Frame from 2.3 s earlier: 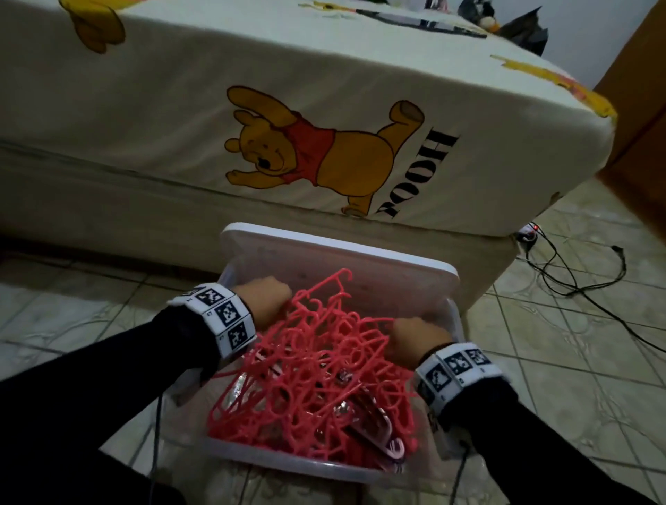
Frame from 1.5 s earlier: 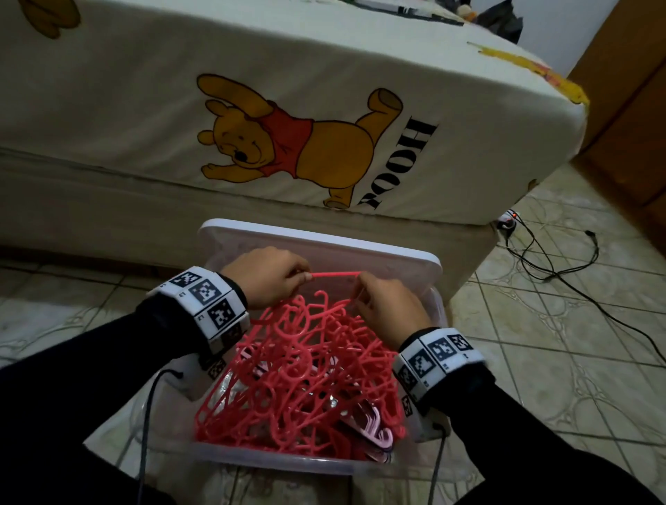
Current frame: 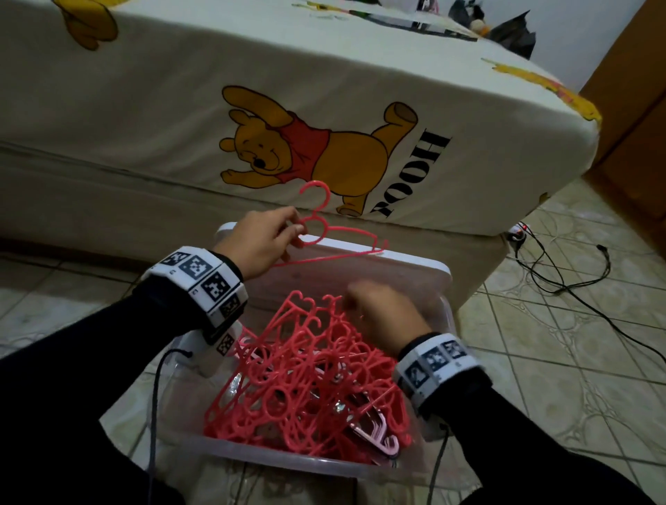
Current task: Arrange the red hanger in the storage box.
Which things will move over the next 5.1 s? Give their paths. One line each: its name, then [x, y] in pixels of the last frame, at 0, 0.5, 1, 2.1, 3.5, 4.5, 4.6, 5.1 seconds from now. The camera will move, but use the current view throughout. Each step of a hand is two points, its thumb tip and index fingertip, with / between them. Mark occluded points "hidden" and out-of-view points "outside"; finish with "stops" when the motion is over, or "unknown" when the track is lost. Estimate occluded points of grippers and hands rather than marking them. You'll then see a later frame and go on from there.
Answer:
bunch of red hangers: [312, 237] [304, 241] [300, 217] [307, 204] [348, 269] [300, 233] [298, 231] [303, 216]
red plastic hanger: hidden [300, 366] [313, 333] [373, 264] [348, 269] hidden hidden hidden
red plastic hanger: hidden hidden hidden hidden hidden [338, 345] [337, 335] [350, 310]
left hand: [303, 226]/[305, 234] [295, 226]/[297, 235] [285, 210]/[291, 212] [292, 200]/[300, 201] [337, 263]/[335, 262] [289, 221]/[278, 229] [288, 218]/[279, 223] [292, 207]/[289, 211]
right hand: [348, 306]/[342, 302] [301, 355]/[291, 350] [313, 306]/[313, 301] [372, 282]/[374, 268] [377, 265]/[380, 265] [350, 325]/[342, 323] [349, 313]/[341, 308] [363, 300]/[357, 299]

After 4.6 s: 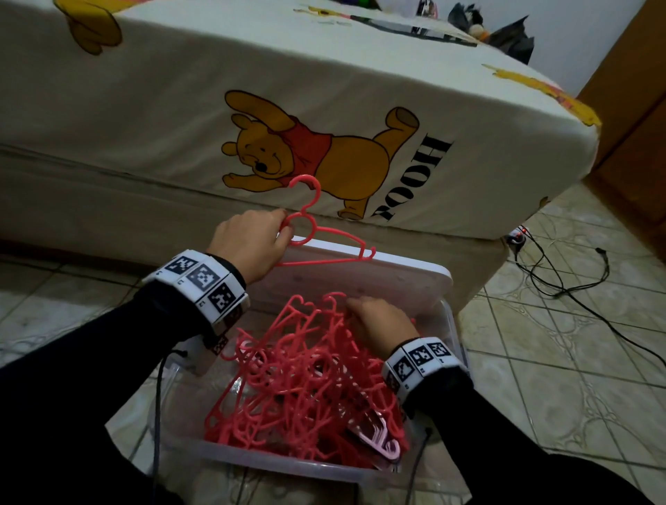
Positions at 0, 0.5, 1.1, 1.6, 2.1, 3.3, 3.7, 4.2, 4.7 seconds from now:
bunch of red hangers: [300, 235] [304, 220] [338, 262] [340, 257] [342, 264] [340, 241] [330, 237] [351, 250] [317, 205]
red plastic hanger: [338, 338] [351, 314] [350, 287] [355, 278] [352, 278] [356, 256] [343, 264] [361, 265] [374, 304]
left hand: [290, 222]/[281, 227] [294, 211]/[291, 215] [334, 285]/[328, 266] [334, 273]/[319, 271] [335, 272]/[332, 266] [338, 261]/[332, 259] [327, 251]/[320, 246] [348, 263]/[335, 262] [310, 199]/[308, 209]
right hand: [350, 317]/[342, 312] [364, 303]/[359, 303] [365, 283]/[364, 288] [368, 283]/[376, 271] [335, 297]/[342, 300] [315, 308]/[323, 312] [317, 327]/[323, 328] [354, 259]/[355, 263] [355, 298]/[363, 304]

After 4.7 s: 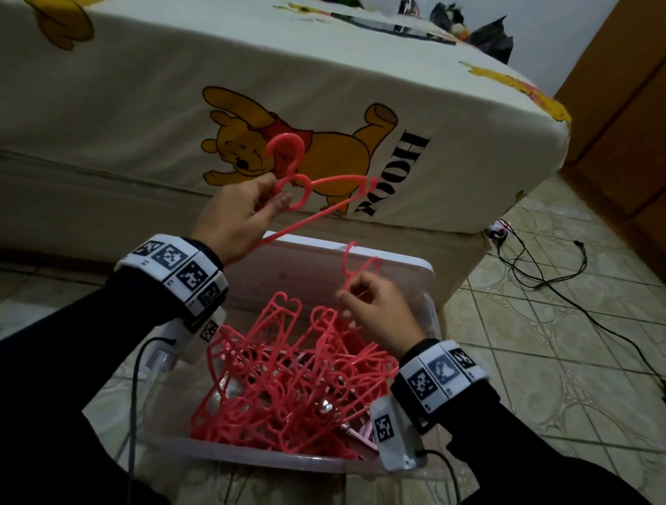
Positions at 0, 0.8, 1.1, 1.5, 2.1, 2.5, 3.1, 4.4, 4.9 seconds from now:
bunch of red hangers: [297, 200] [314, 237] [328, 260] [316, 258] [309, 242] [305, 237] [302, 217] [312, 265] [301, 247]
red plastic hanger: [356, 297] [322, 321] [333, 269] hidden hidden hidden hidden hidden hidden
red plastic hanger: hidden hidden hidden hidden [329, 352] [324, 347] [344, 295] hidden hidden
left hand: [290, 194]/[288, 204] [296, 230]/[300, 240] [323, 259]/[306, 267] [312, 250]/[297, 255] [303, 239]/[291, 238] [301, 235]/[289, 236] [298, 221]/[287, 222] [310, 252]/[295, 253] [305, 244]/[289, 240]
right hand: [338, 292]/[345, 298] [331, 308]/[326, 304] [350, 264]/[343, 256] [354, 285]/[360, 285] [341, 353]/[326, 335] [331, 335]/[324, 331] [364, 267]/[366, 254] [361, 262]/[363, 257] [337, 357]/[332, 352]

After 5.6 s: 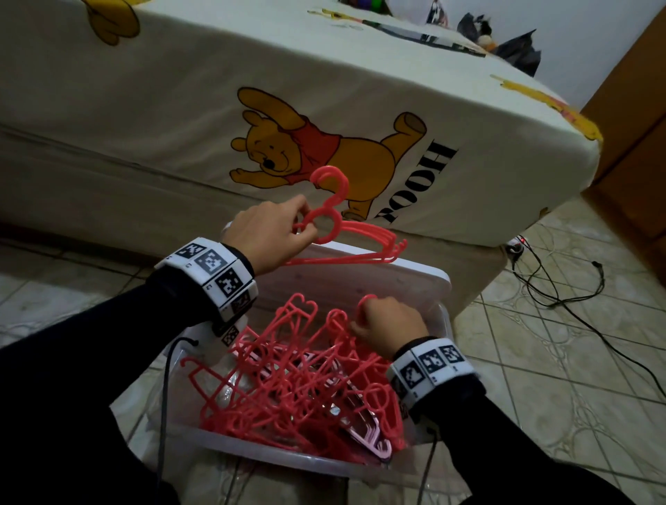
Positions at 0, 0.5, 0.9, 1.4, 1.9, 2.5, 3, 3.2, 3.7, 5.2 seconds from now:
bunch of red hangers: [323, 231] [325, 227] [330, 239] [337, 255] [343, 268] [325, 256] [326, 251] [327, 242] [334, 233] [332, 239]
red plastic hanger: [360, 338] [349, 313] [347, 293] [353, 285] [348, 274] hidden hidden hidden hidden hidden
red plastic hanger: hidden hidden hidden hidden hidden [343, 353] [340, 352] [343, 342] [339, 340] [393, 312]
left hand: [316, 224]/[307, 221] [321, 232]/[310, 221] [336, 239]/[317, 239] [345, 258]/[321, 256] [347, 276]/[327, 266] [324, 250]/[313, 244] [325, 244]/[309, 238] [324, 235]/[310, 231] [330, 232]/[319, 223] [330, 236]/[317, 228]
right hand: [347, 318]/[359, 319] [348, 311]/[349, 297] [361, 290]/[353, 284] [366, 279]/[365, 273] [361, 268]/[364, 257] [343, 338]/[343, 337] [339, 342]/[341, 343] [336, 320]/[346, 321] [328, 320]/[334, 311] [397, 295]/[387, 291]

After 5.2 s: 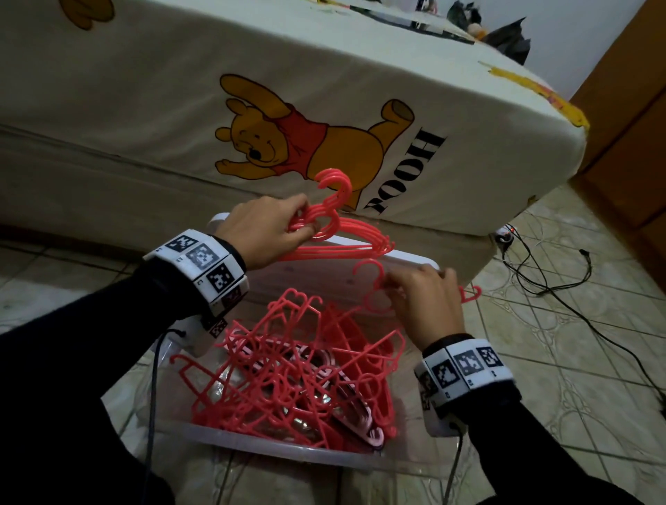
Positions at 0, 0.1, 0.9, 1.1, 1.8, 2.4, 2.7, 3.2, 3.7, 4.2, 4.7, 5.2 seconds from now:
bunch of red hangers: [319, 229] [324, 238] [330, 262] [322, 262] [304, 238] [302, 221] [304, 228] [307, 230] [313, 241] [303, 226] [338, 242] [304, 218]
red plastic hanger: [383, 302] [366, 294] hidden hidden hidden hidden hidden hidden hidden hidden hidden hidden
red plastic hanger: hidden hidden hidden hidden [219, 387] [298, 332] [335, 333] [344, 287] [331, 270] [303, 260] [331, 281] [325, 317]
left hand: [318, 226]/[304, 219] [330, 239]/[307, 233] [326, 263]/[316, 260] [321, 249]/[303, 248] [303, 228]/[288, 227] [302, 215]/[280, 218] [316, 228]/[287, 223] [320, 216]/[289, 228] [318, 230]/[303, 235] [300, 212]/[292, 208] [345, 244]/[327, 245] [314, 210]/[283, 220]
right hand: [386, 284]/[377, 281] [374, 278]/[364, 274] [360, 283]/[357, 261] [357, 282]/[352, 269] [218, 394]/[213, 353] [314, 318]/[313, 303] [358, 332]/[360, 328] [405, 278]/[411, 271] [390, 264]/[400, 277] [366, 285]/[399, 319] [316, 284]/[318, 281] [324, 322]/[327, 326]

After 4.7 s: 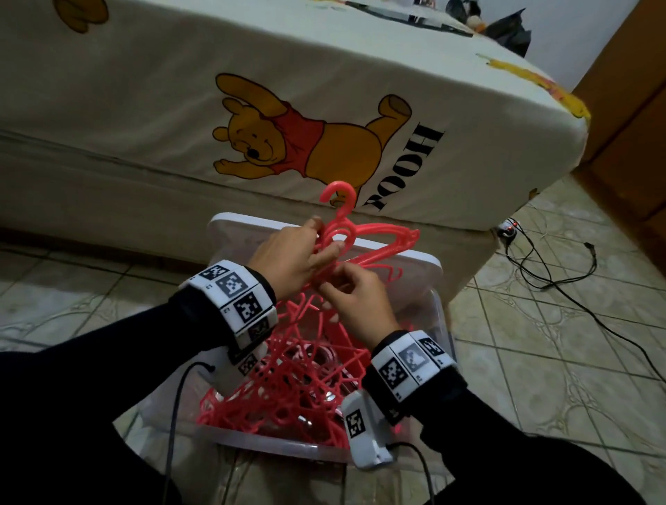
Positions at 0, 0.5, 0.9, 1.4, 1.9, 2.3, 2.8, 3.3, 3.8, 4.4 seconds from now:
bunch of red hangers: [337, 239] [302, 216] [311, 233] [327, 251] [321, 248] [302, 226] [297, 224] [297, 202] [308, 215] [318, 238]
red plastic hanger: [331, 279] [326, 314] [345, 292] [341, 262] hidden hidden hidden hidden hidden hidden
red plastic hanger: hidden hidden hidden hidden hidden hidden [259, 357] [298, 315] [333, 317] [337, 271]
left hand: [344, 241]/[326, 242] [312, 208]/[281, 219] [322, 227]/[292, 227] [333, 245]/[308, 249] [323, 244]/[306, 245] [298, 226]/[289, 220] [295, 220]/[282, 217] [298, 200]/[281, 195] [315, 217]/[290, 210] [324, 242]/[301, 234]
right hand: [316, 282]/[318, 279] [325, 319]/[328, 324] [361, 284]/[355, 281] [360, 257]/[354, 254] [359, 267]/[362, 260] [281, 345]/[273, 333] [250, 346]/[244, 346] [304, 310]/[301, 307] [327, 336]/[326, 321] [354, 273]/[349, 261]

